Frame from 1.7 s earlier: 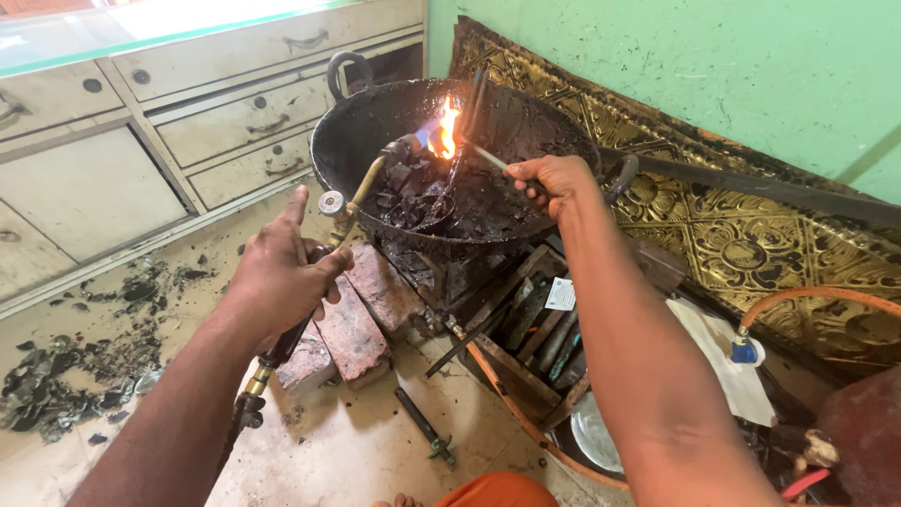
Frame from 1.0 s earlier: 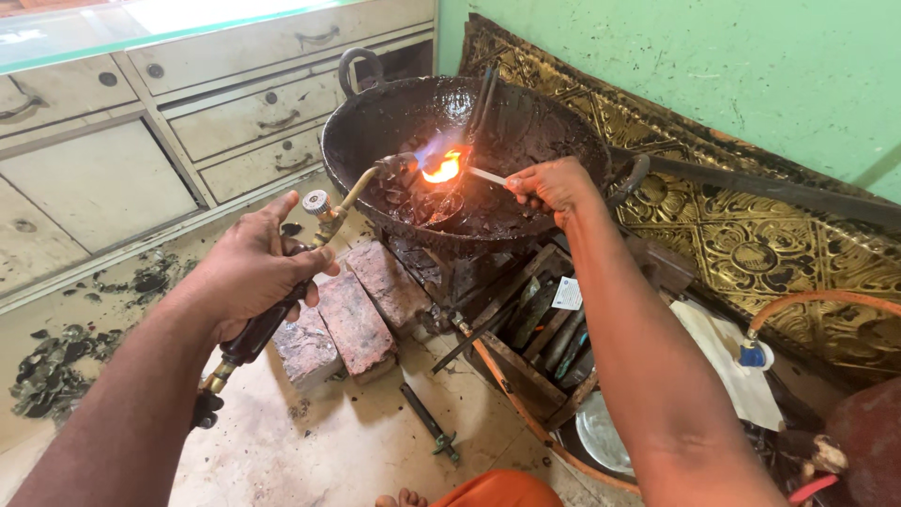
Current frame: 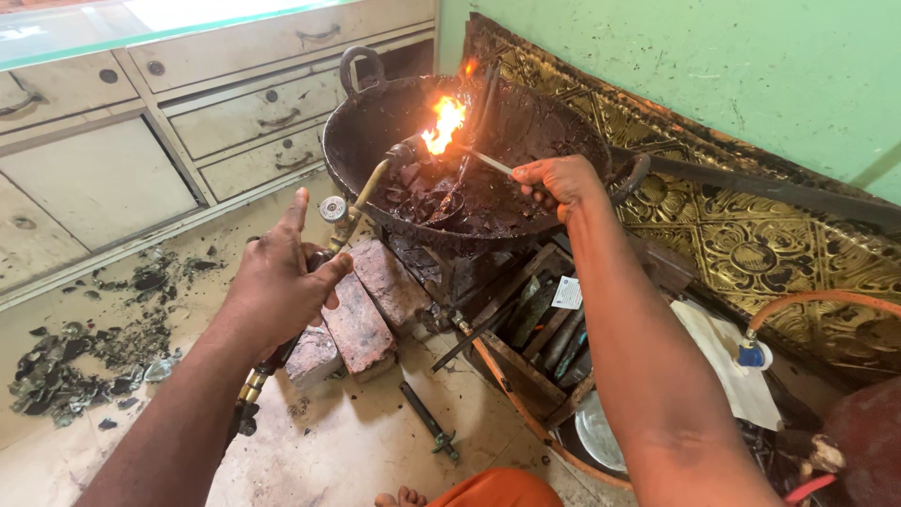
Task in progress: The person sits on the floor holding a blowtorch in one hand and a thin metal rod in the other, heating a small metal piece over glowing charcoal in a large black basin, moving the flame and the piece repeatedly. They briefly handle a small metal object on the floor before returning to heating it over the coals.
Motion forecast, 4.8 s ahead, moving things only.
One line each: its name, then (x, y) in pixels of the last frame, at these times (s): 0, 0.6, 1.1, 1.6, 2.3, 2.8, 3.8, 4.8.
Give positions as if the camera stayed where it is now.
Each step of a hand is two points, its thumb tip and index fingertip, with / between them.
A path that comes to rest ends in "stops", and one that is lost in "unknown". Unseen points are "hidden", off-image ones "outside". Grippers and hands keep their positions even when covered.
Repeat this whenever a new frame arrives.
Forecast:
brass blowtorch: (334, 245) (339, 253) (323, 245) (303, 255) (306, 256) (282, 252) (293, 261) (329, 266)
long metal tweezers: (497, 165) (495, 168) (487, 182) (488, 185) (484, 190) (477, 198) (461, 209) (473, 166)
small blackened metal piece: (448, 142) (449, 152) (436, 167) (434, 173) (435, 183) (439, 205) (426, 213) (436, 148)
left hand: (349, 261)/(294, 190) (356, 273)/(297, 205) (341, 258)/(280, 197) (319, 269)/(259, 202) (320, 277)/(265, 202) (294, 274)/(229, 207) (307, 279)/(238, 212) (345, 282)/(282, 210)
right hand: (518, 173)/(516, 174) (515, 177)/(514, 178) (505, 188)/(504, 184) (504, 190)/(508, 186) (502, 197)/(507, 186) (489, 200)/(486, 193) (472, 206)/(476, 202) (504, 201)/(489, 170)

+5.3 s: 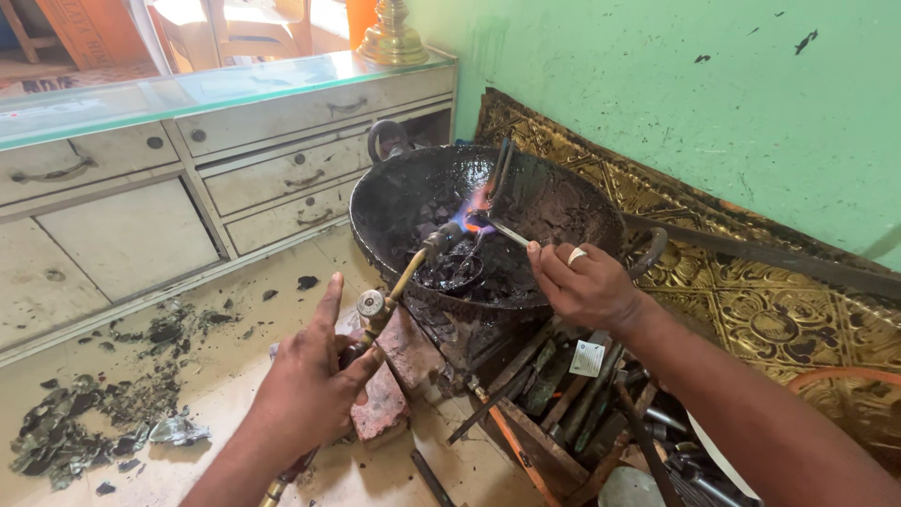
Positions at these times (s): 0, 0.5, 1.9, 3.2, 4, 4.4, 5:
brass blowtorch: (369, 332) (342, 323) (334, 321) (297, 344) (137, 445) outside outside
long metal tweezers: (514, 235) (527, 246) (531, 253) (555, 250) (555, 257) (367, 344) (296, 307)
small blackened metal piece: (479, 218) (483, 230) (484, 238) (500, 228) (499, 231) (304, 328) hidden
left hand: (385, 353)/(332, 270) (350, 342)/(316, 273) (340, 333)/(309, 274) (294, 378)/(317, 276) (100, 475)/(120, 426) outside outside
right hand: (547, 264)/(532, 245) (570, 263)/(548, 251) (573, 270)/(552, 262) (574, 263)/(581, 256) (577, 272)/(580, 269) (393, 357)/(392, 355) (310, 316)/(314, 314)

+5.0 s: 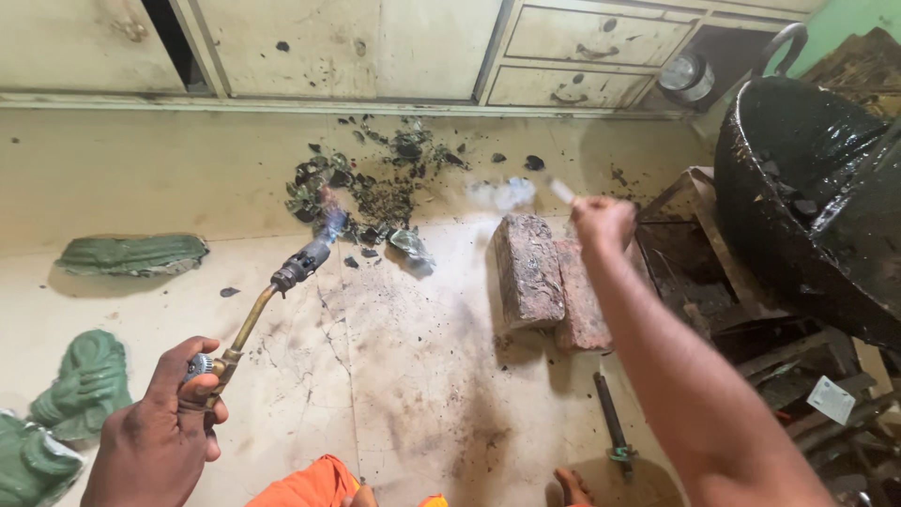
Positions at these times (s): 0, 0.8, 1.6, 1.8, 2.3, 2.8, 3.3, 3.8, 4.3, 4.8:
brass blowtorch: (225, 366) (302, 387) (506, 413) (515, 414) (394, 397) (234, 434) (266, 431) (316, 442) (350, 440) (404, 448)
long metal tweezers: (563, 192) (601, 398) (654, 398) stops
curved embossed metal piece: (411, 248) (411, 248) (411, 248) (411, 248) (411, 248) (411, 244) (489, 309) (573, 387) (531, 402) (541, 415)
left hand: (206, 385)/(211, 351) (284, 410)/(271, 345) (511, 457)/(443, 387) (507, 473)/(432, 390) (401, 426)/(336, 371) (242, 473)/(179, 439) (272, 483)/(225, 431) (321, 491)/(277, 437) (356, 490)/(319, 435) (415, 496)/(396, 465)
right hand: (580, 209)/(583, 209) (605, 427)/(611, 410) (531, 472)/(526, 420) (510, 444)/(494, 429) (458, 412)/(478, 400) (424, 270)/(426, 254) (517, 331)/(500, 326) (608, 414)/(582, 412) (560, 423)/(549, 409) (577, 415)/(578, 396)

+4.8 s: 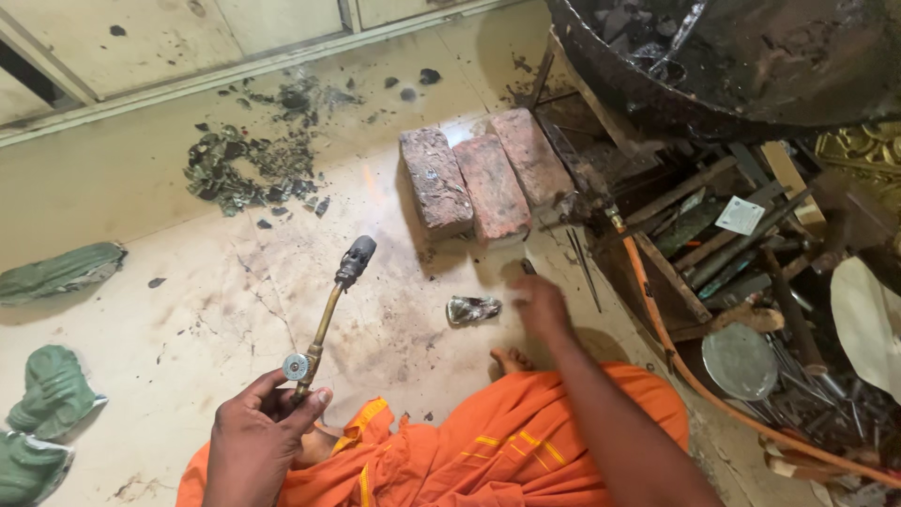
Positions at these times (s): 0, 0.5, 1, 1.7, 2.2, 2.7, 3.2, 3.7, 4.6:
brass blowtorch: (310, 361) (325, 370) (353, 349) (382, 334) (374, 350) (357, 357) (314, 362) hidden hidden
curved embossed metal piece: (473, 310) (473, 310) (471, 311) (433, 339) (419, 352) (417, 373) (383, 365) hidden hidden
left hand: (324, 395)/(310, 377) (335, 411)/(319, 388) (363, 380)/(361, 372) (404, 360)/(396, 350) (395, 362)/(392, 382) (386, 371)/(384, 397) (341, 381)/(341, 379) (474, 353)/(467, 352) (685, 488)/(671, 481)
right hand: (520, 302)/(516, 285) (585, 280)/(589, 275) (488, 310)/(505, 322) (465, 314)/(464, 311) (438, 337)/(430, 341) (448, 357)/(433, 357) (560, 316)/(558, 307) (564, 389)/(563, 378) outside/(690, 494)

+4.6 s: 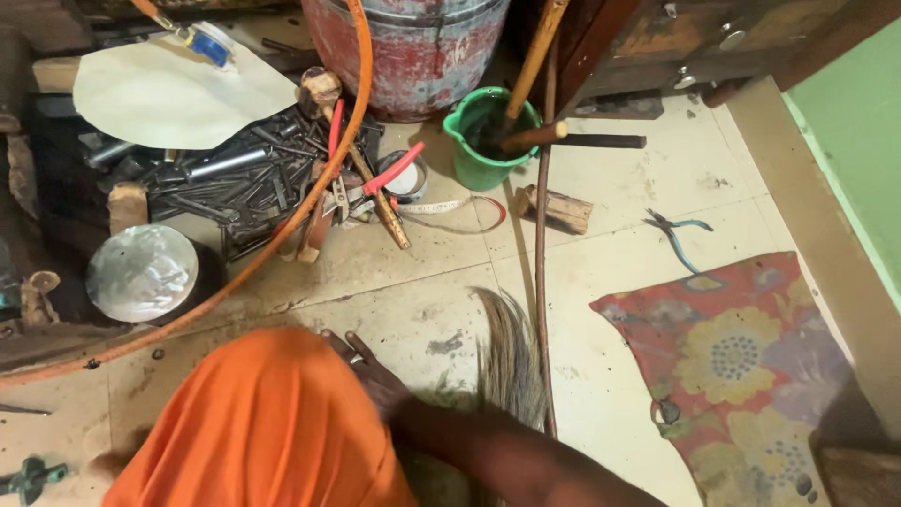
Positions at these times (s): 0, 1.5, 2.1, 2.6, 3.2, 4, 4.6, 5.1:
blue-handled pliers: (674, 234) hidden outside outside outside outside outside outside
left hand: (314, 352)/(310, 359) outside unknown

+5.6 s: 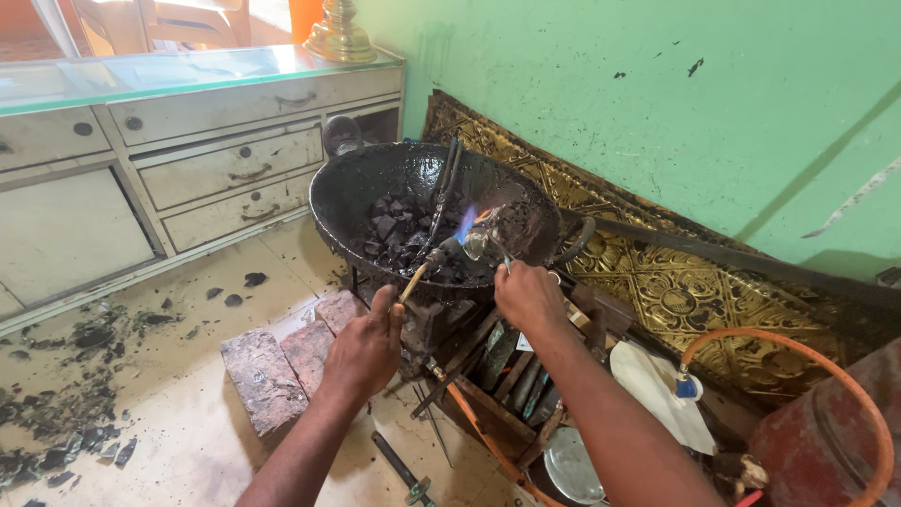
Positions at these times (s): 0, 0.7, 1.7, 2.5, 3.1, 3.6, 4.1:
left hand: (398, 307)/(388, 298) (401, 312)/(385, 320) (400, 339)/(376, 301) (398, 345)/(390, 274) (404, 319)/(400, 254) (404, 316)/(401, 247) (399, 322)/(390, 253)

